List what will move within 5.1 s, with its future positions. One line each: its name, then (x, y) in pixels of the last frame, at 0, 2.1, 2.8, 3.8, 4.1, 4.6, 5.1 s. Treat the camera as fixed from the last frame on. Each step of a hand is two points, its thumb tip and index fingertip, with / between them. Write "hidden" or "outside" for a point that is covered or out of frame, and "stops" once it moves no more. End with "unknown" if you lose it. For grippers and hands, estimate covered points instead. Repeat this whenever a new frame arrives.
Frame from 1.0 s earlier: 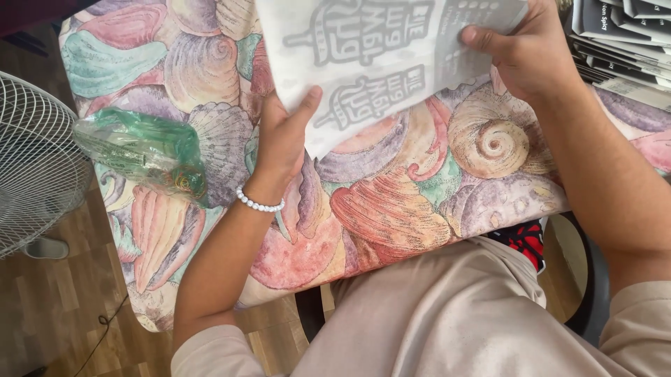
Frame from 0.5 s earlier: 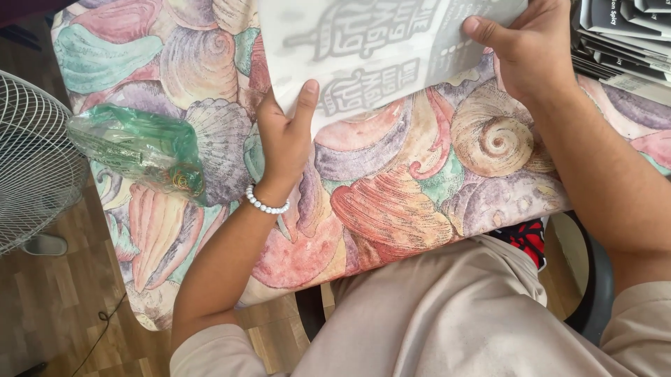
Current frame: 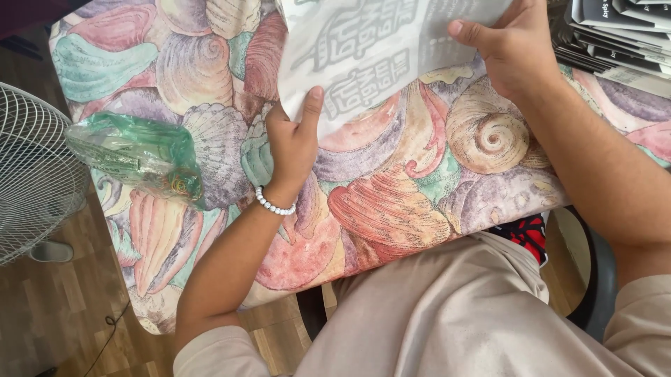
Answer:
printed shawarma paper wrapper: (377, 50) (361, 81) (390, 147) (387, 145) (386, 149) stops
left hand: (317, 93)/(322, 83) (328, 134)/(340, 128) (310, 104)/(317, 93) (306, 103)/(313, 96) (308, 111)/(316, 102) (309, 119)/(307, 110) (310, 126)/(321, 97)
right hand: (446, 26)/outside outside (357, 82)/(356, 89) (374, 87)/(345, 95) (380, 94)/(349, 97) (369, 91)/(326, 98) (371, 93)/(328, 100)

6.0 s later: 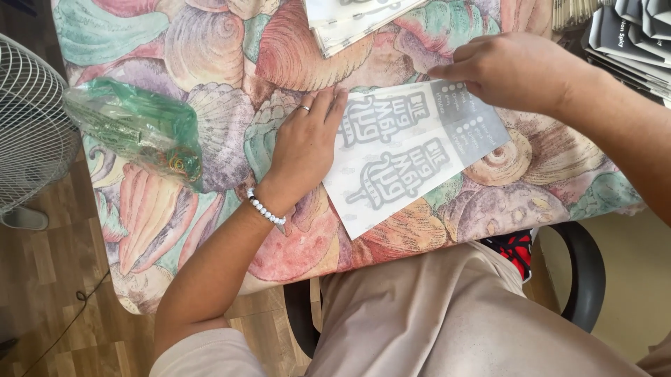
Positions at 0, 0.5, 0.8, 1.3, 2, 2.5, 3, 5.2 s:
printed shawarma paper wrapper: (407, 149) (404, 152) (408, 153) (404, 151) (399, 154) (399, 150) (402, 145) (377, 109)
left hand: (323, 122)/(343, 89) (325, 116)/(358, 89) (327, 111)/(365, 87) (328, 111)/(364, 88) (338, 118)/(360, 85) (327, 108)/(355, 86) (334, 103)/(350, 92) (305, 99)/(308, 88)
right hand: (472, 70)/(428, 77) (469, 81)/(417, 82) (466, 85)/(394, 84) (473, 88)/(439, 85) (423, 87)/(392, 88) (469, 82)/(474, 91) (471, 77)/(461, 85) (362, 92)/(369, 69)

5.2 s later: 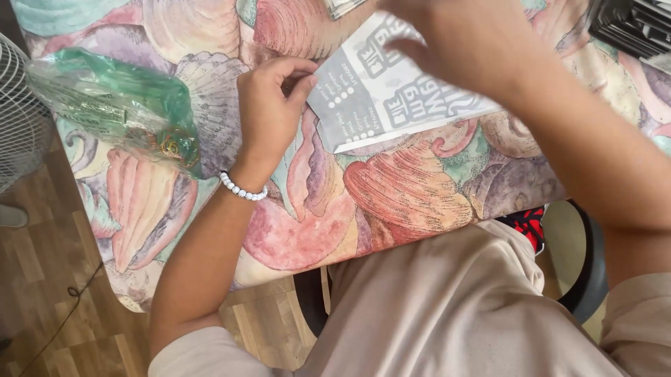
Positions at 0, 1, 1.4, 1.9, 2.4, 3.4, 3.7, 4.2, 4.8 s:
printed shawarma paper wrapper: (398, 89) (438, 87) (440, 83) (440, 88) (434, 86) (422, 90) stops
left hand: (315, 79)/(319, 67) (346, 146)/(352, 139) (346, 146)/(348, 141) (344, 150)/(348, 142) (337, 147)/(342, 144) (335, 147)/(340, 145) (339, 149)/(341, 145) (338, 146)/(341, 143) (342, 152)/(346, 140)
right hand: (383, 70)/(390, 42) (387, 147)/(384, 139) (375, 138)/(380, 132) (398, 137)/(394, 133) (426, 126)/(422, 126) (473, 118)/(458, 110) (482, 99)/(476, 92) (507, 92)/(521, 90) (425, 120)/(415, 118)

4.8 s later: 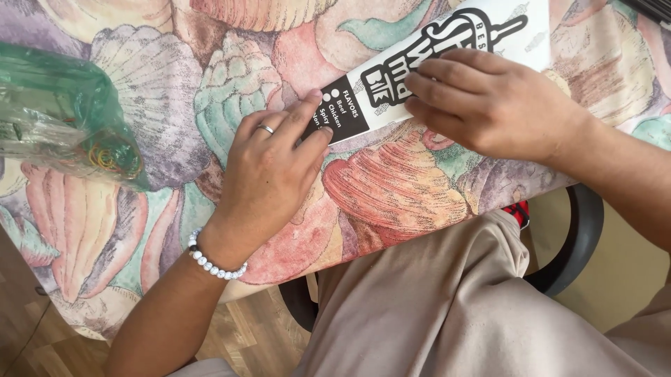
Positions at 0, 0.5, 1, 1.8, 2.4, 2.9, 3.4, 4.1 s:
right hand: (422, 107)/(411, 106) (485, 70)/(499, 76) (544, 49)/(548, 62) (411, 119)/(407, 116) (470, 97)/(457, 99) (477, 95)/(474, 94) (447, 103)/(441, 108) (461, 102)/(454, 102)

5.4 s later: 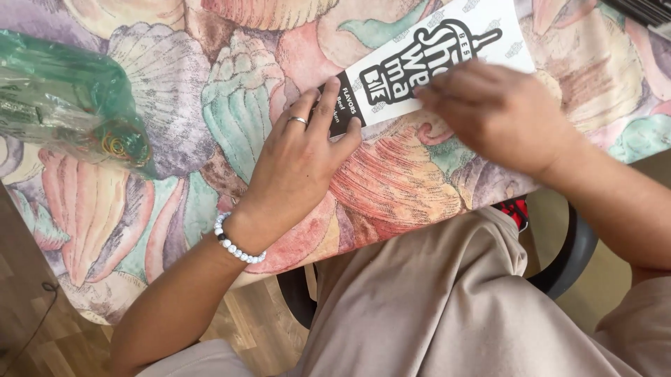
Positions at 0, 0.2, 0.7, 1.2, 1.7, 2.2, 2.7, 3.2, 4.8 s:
printed shawarma paper wrapper: (414, 69) (418, 77) (428, 76) (424, 72) (423, 69) (425, 66) (421, 66) stops
left hand: (322, 136)/(352, 121) (329, 138)/(352, 121) (326, 141)/(348, 128) (328, 139)/(347, 125) (322, 141)/(347, 127) (334, 137)/(348, 128) (341, 134)/(346, 133) (337, 138)/(347, 130) (336, 143)/(389, 112)
right hand: (432, 95)/(428, 89) (463, 97)/(444, 101) (471, 98)/(472, 95) (480, 93)/(481, 92) (474, 100)/(479, 99) (417, 117)/(410, 116) (477, 93)/(476, 90) (487, 90)/(476, 95) (548, 18)/(519, 7)

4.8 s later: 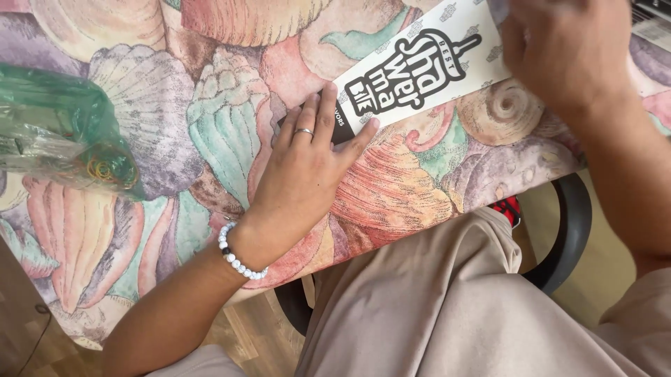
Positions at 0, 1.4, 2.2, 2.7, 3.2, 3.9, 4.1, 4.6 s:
printed shawarma paper wrapper: (404, 79) (418, 70) (440, 97) (617, 63) outside stops
left hand: (326, 152)/(377, 118) (355, 87)/(343, 85) (357, 105)/(351, 103) (451, 63)/(434, 72) outside outside outside outside
right hand: (528, 20)/(500, 10) (419, 62)/(403, 11) (512, 59)/(527, 57) (658, 15)/(651, 25) outside outside outside outside

